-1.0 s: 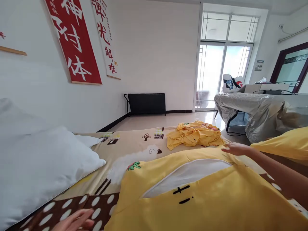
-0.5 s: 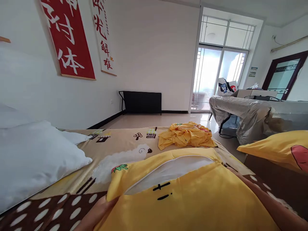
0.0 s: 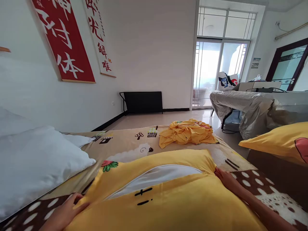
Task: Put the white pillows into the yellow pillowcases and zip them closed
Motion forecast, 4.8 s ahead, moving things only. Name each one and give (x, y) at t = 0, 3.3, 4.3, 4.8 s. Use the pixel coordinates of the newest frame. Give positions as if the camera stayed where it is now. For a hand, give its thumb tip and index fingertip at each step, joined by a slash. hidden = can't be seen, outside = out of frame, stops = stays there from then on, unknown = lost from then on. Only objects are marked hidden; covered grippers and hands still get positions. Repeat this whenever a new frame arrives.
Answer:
yellow pillowcase with carrot print: (161, 196) (150, 173) stops
white pillow: (156, 176) (150, 189) stops
right hand: (217, 169)/(218, 174) (207, 153)/(201, 150) (203, 154)/(195, 147) (206, 151)/(200, 148)

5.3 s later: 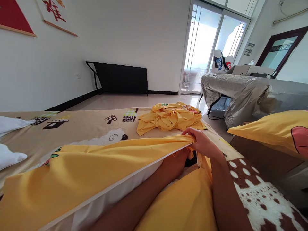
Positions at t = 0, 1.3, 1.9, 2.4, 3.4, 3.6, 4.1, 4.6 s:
right hand: (189, 145)/(183, 138) (193, 142)/(189, 138) (193, 143)/(187, 142) (193, 143)/(187, 141) (194, 148)/(192, 146) (192, 144)/(189, 144) (191, 145)/(187, 146) (187, 146)/(187, 147)

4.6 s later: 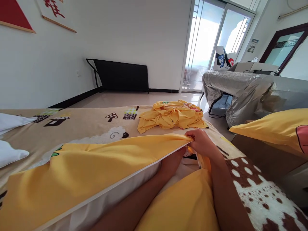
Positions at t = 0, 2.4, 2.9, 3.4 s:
white pillow: (116, 192) (113, 197) stops
right hand: (189, 144)/(188, 146) (186, 145)/(186, 148) (186, 152)/(184, 151) (187, 149)/(186, 152)

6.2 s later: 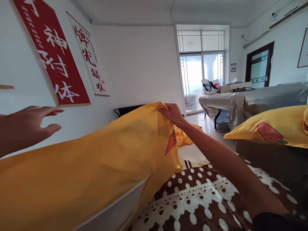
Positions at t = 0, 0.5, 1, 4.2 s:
yellow pillowcase with carrot print: (96, 173) (114, 174) (121, 163) (125, 162)
white pillow: (118, 212) (123, 207) (125, 192) (139, 185)
right hand: (159, 108)/(166, 113) (166, 129)/(164, 124) (173, 169)/(173, 169) (174, 184)/(176, 177)

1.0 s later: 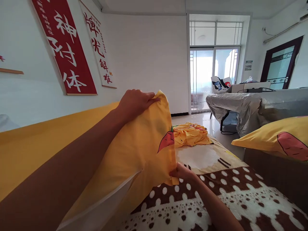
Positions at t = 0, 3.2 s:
yellow pillowcase with carrot print: (106, 168) (113, 166)
white pillow: (106, 207) (125, 197)
left hand: (158, 98)/(148, 104) (99, 141)/(96, 139)
right hand: (170, 175)/(169, 175) (168, 197)/(172, 188)

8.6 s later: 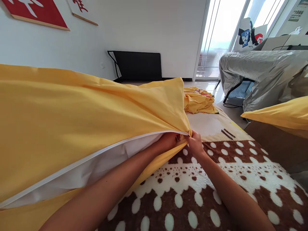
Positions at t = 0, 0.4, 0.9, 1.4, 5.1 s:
yellow pillowcase with carrot print: (94, 132) (95, 132) (94, 132) (92, 131) (147, 108)
white pillow: (96, 166) (97, 165) (96, 165) (96, 167) (142, 54)
left hand: (180, 138)/(183, 139) (180, 137)/(182, 136) (180, 142)/(185, 143) (180, 134)/(183, 136) outside
right hand: (184, 135)/(181, 134) (185, 139)/(183, 138) (182, 135)/(180, 134) (186, 141)/(182, 138) (101, 203)/(104, 198)

